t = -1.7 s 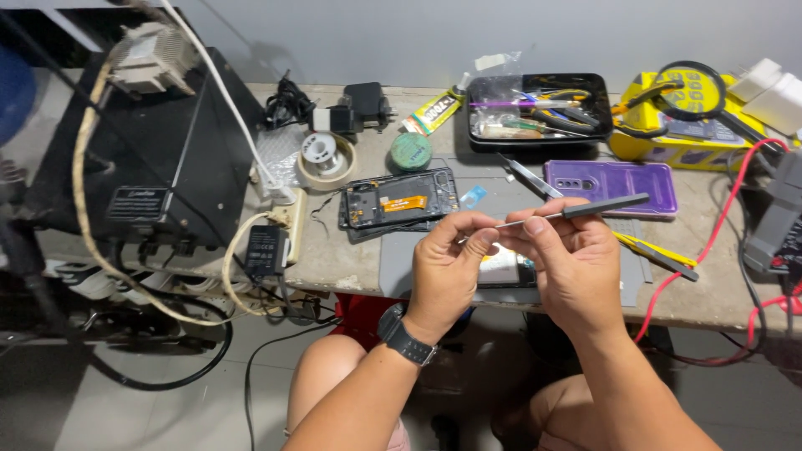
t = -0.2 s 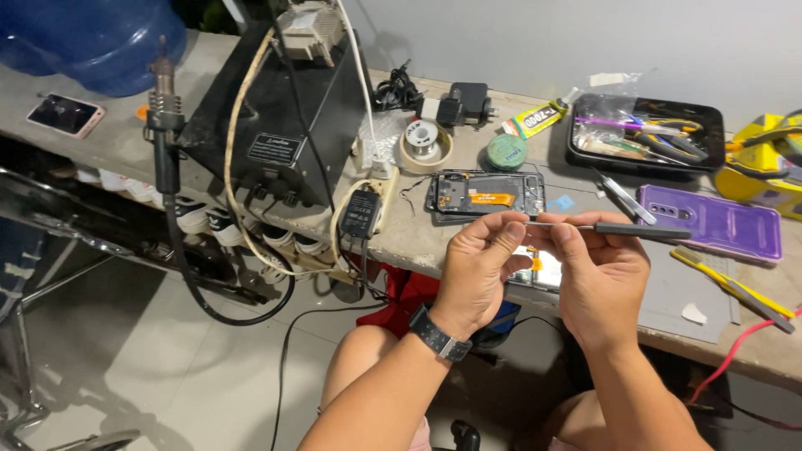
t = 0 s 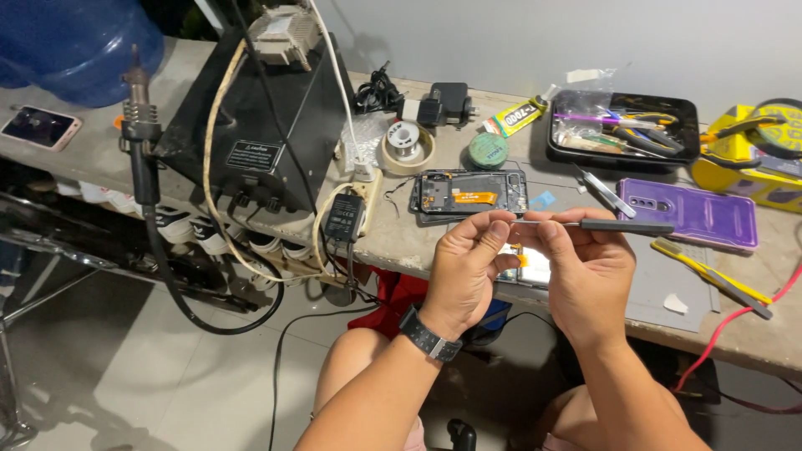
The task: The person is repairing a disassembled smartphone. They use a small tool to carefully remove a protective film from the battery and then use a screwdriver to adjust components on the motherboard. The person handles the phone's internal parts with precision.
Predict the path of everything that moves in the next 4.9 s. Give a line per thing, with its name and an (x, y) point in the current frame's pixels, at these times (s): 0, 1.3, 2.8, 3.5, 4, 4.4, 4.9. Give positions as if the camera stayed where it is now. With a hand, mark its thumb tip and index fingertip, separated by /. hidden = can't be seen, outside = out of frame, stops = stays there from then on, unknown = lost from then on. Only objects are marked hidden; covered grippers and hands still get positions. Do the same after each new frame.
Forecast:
black-handled precision screwdriver: (591, 224) (646, 238) (610, 248) (590, 248) (592, 238) (597, 230) (603, 241)
left hand: (503, 221)/(512, 216) (538, 253)/(547, 255) (559, 290)/(568, 272) (559, 291)/(566, 276) (602, 249)/(594, 223) (605, 240)/(600, 202) (540, 256)/(569, 258)
right hand: (547, 222)/(558, 218) (600, 240)/(605, 236) (592, 259)/(586, 249) (583, 256)/(583, 257) (579, 242)/(584, 253) (627, 239)/(648, 199) (609, 235)/(615, 208)

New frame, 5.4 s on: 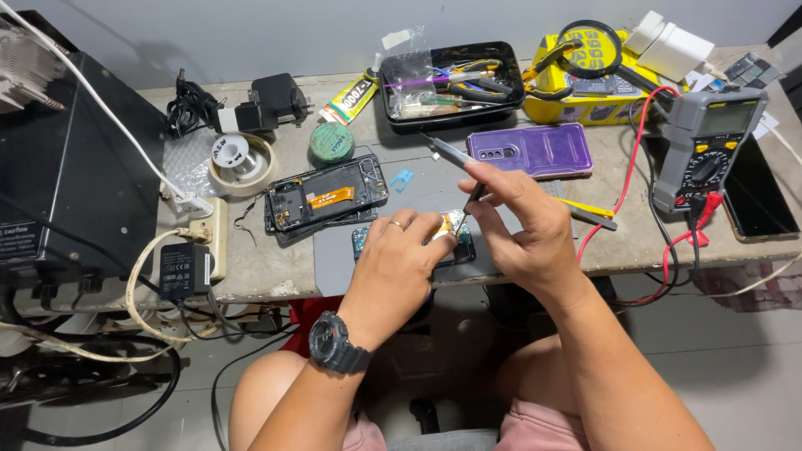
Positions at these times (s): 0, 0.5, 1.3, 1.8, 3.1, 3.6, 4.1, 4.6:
black-handled precision screwdriver: (470, 205) (465, 202) (500, 178) (491, 186) (509, 183) (506, 186) (507, 192) (516, 192)
left hand: (426, 243)/(452, 242) (433, 244)/(456, 246) (437, 246)/(460, 247) (440, 246)/(462, 248) (424, 198)/(439, 200) (425, 198)/(437, 204) (426, 199)/(439, 207) (396, 197)/(401, 196)
right hand: (472, 198)/(467, 163) (461, 203)/(457, 169) (468, 184)/(471, 178) (468, 191)/(469, 184) (480, 185)/(488, 180) (474, 189)/(484, 185) (469, 196)/(480, 191) (484, 208)/(487, 202)

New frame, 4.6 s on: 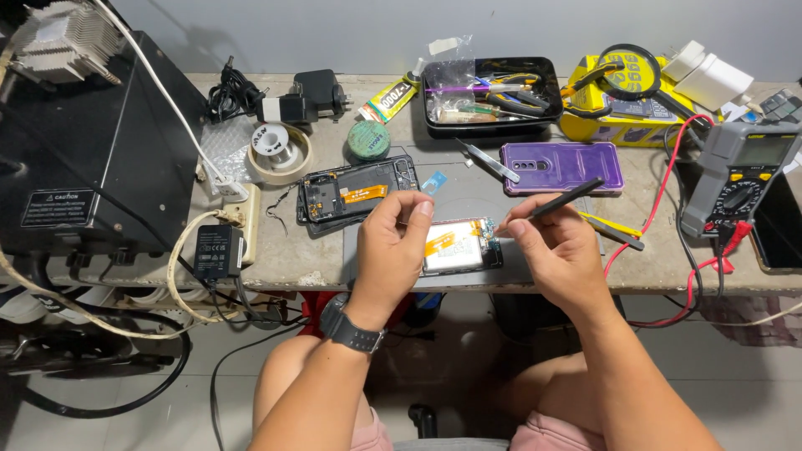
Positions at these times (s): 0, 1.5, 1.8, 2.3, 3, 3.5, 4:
black-handled precision screwdriver: (546, 208) (512, 224) (499, 225) (492, 210) (505, 218) stops
left hand: (427, 202)/(431, 202) (448, 225)/(456, 226) (482, 226)/(473, 211) (492, 217)/(505, 208) (492, 231)/(507, 229) stops
right hand: (512, 221)/(516, 215) (498, 233)/(492, 229) (488, 233)/(490, 235) (516, 231)/(529, 181) (498, 220)/(498, 195) (513, 213)/(495, 187) (524, 212)/(512, 183)

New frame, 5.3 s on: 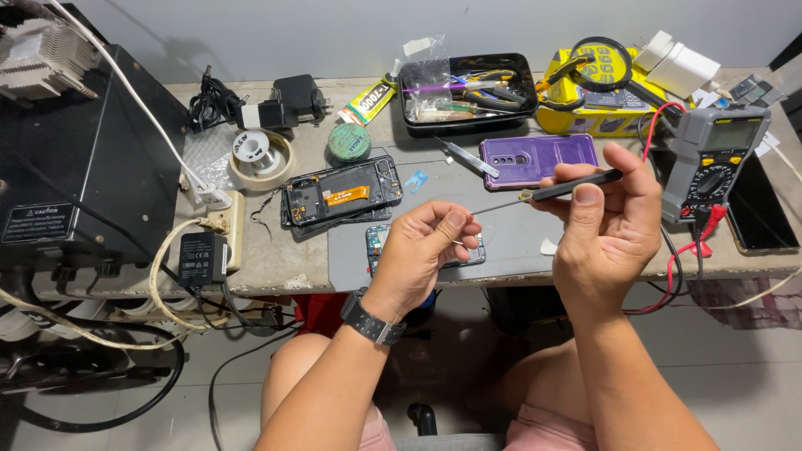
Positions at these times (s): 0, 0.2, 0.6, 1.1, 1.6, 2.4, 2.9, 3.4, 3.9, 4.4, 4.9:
black-handled precision screwdriver: (544, 194) (542, 194) (542, 195) (537, 197) (516, 208) (487, 218) (486, 218) (484, 218) (482, 219) (483, 213) (487, 213)
left hand: (462, 216)/(470, 220) (465, 218)/(473, 222) (465, 218)/(472, 223) (467, 220)/(474, 228) (464, 223)/(478, 216) (470, 228)/(480, 228) (469, 229)/(481, 230) (467, 229)/(481, 231) (472, 233)/(480, 232) (462, 233)/(480, 236) (465, 232)/(484, 232)
right hand: (588, 185)/(609, 154) (584, 186)/(604, 154) (584, 186)/(603, 155) (550, 195)/(595, 153) (519, 212)/(544, 166) (488, 218)/(487, 185) (488, 220)/(486, 186) (482, 219)/(480, 187) stops

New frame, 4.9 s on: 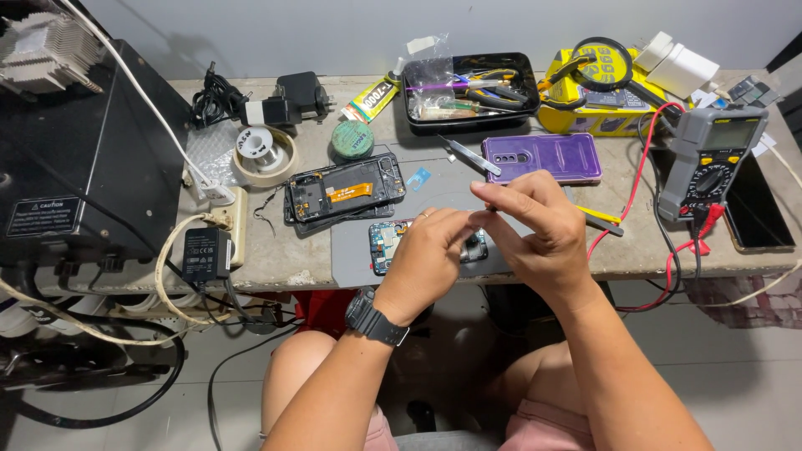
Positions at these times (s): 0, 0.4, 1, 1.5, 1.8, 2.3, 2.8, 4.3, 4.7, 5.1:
black-handled precision screwdriver: (489, 208) (482, 215) (478, 212) (537, 188) (511, 211) (501, 206) stops
opened smartphone with exposed battery and motherboard: (429, 243) (429, 243) (429, 243) (429, 243) (424, 236) (424, 235) (424, 234) (434, 241) (445, 192) (415, 202)
left hand: (466, 227)/(485, 228) (454, 229)/(474, 206) (456, 230)/(477, 206) (445, 224)/(463, 202) (441, 232)/(445, 202) (440, 260)/(434, 199) (431, 260)/(431, 196) (437, 271)/(408, 178) (432, 233)/(360, 166) (419, 199)/(407, 180)
right hand: (483, 211)/(479, 185) (486, 204)/(476, 178) (474, 213)/(466, 187) (541, 189)/(553, 179) (507, 218)/(505, 212) (503, 232)/(479, 231) (503, 230)/(477, 232) (480, 209)/(469, 191) (503, 186)/(503, 174) (477, 205)/(468, 192)

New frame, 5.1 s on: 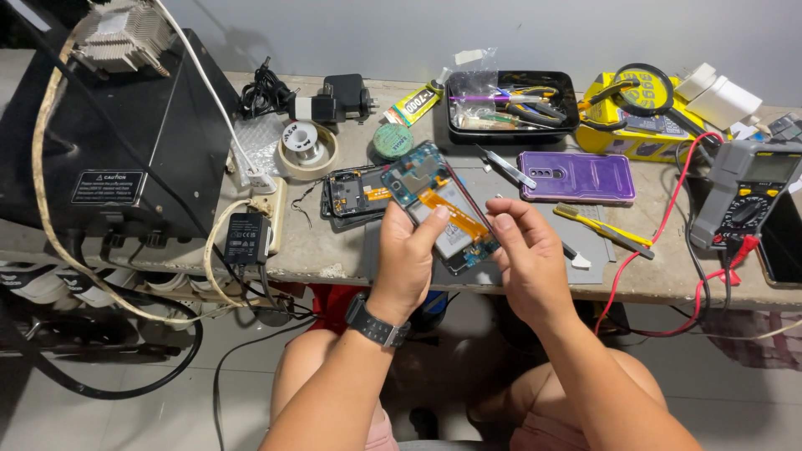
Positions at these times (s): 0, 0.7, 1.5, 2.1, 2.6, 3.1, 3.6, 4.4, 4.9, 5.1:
opened smartphone with exposed battery and motherboard: (441, 208) (470, 248) (472, 252) (466, 254) (464, 254) (461, 254) (462, 256) (464, 239) stops
left hand: (444, 206)/(434, 186) (471, 246)/(476, 226) (475, 248)/(480, 229) (470, 233)/(474, 232) (479, 233)/(478, 227) (481, 236)/(476, 226) (483, 238)/(475, 229) (462, 222)/(458, 206) stops
right hand: (500, 216)/(492, 203) (501, 220)/(498, 204) (491, 225)/(497, 202) (488, 227)/(499, 196) (490, 228)/(491, 195) (494, 232)/(488, 205) (491, 236)/(486, 208) (480, 246)/(482, 207) stops

